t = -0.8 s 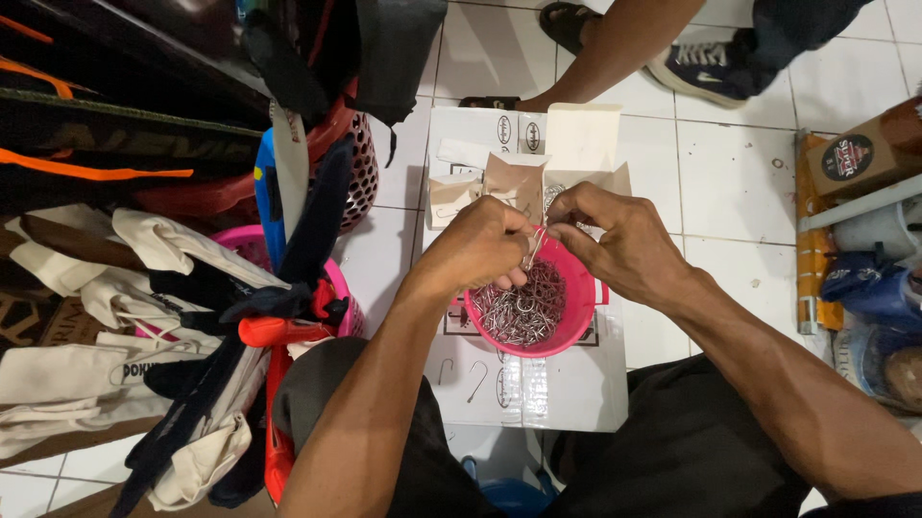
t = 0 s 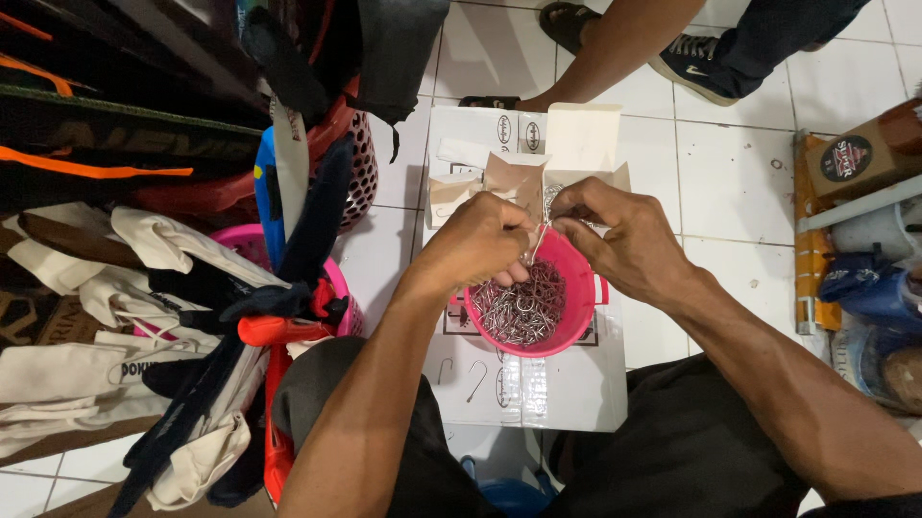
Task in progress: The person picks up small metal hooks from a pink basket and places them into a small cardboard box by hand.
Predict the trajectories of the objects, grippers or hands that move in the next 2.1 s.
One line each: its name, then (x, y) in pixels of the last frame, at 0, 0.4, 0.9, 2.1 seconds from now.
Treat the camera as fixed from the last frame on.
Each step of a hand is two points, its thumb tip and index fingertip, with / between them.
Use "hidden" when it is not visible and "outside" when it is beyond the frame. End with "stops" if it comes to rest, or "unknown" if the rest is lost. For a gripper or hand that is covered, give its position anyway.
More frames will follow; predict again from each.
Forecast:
bunch of small metal hooks: (533, 243) (518, 222) (519, 214) (528, 232)
left hand: (524, 241)/(539, 253) (502, 238)/(514, 255) (502, 230)/(516, 251) (520, 228)/(536, 236)
right hand: (558, 226)/(556, 206) (619, 178)/(611, 159) (541, 310)/(525, 306) (555, 232)/(549, 234)

